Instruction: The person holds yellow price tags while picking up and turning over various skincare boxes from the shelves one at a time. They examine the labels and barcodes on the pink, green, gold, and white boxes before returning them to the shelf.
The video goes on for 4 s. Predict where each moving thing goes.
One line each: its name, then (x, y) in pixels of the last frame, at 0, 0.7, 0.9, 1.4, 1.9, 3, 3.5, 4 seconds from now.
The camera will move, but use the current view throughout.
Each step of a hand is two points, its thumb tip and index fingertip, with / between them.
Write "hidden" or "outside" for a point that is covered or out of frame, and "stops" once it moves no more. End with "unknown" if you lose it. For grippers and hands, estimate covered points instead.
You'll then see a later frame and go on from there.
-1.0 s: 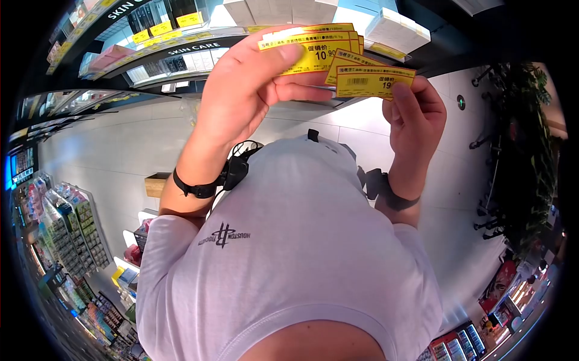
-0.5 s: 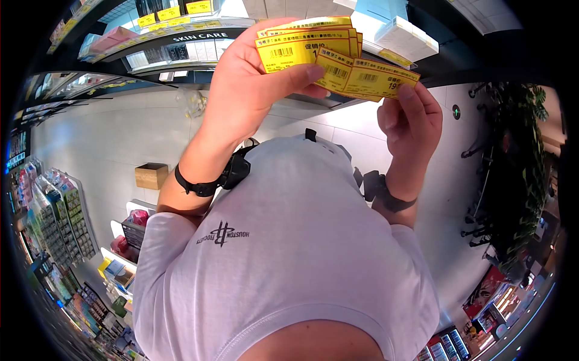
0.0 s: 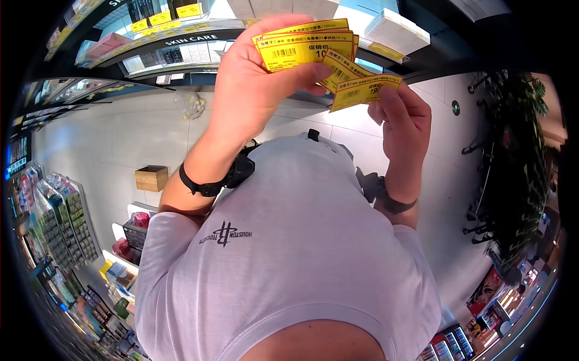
bunch of yellow price tags: (327, 61) (339, 69) (332, 66) (325, 64) (330, 71) (339, 71) (328, 66) (333, 68)
left hand: (317, 63)/(312, 22) (314, 66)/(317, 41) (313, 66)/(310, 37) (313, 58)/(312, 39) (312, 67)/(316, 43) (304, 68)/(313, 37) (309, 71)/(303, 25) (276, 48)/(307, 32)
right hand: (387, 87)/(372, 84) (398, 88)/(386, 81) (390, 86)/(380, 78) (375, 82)/(370, 81) (361, 79)/(354, 71) (396, 86)/(385, 81) (365, 78)/(361, 70) (381, 75)/(375, 71)

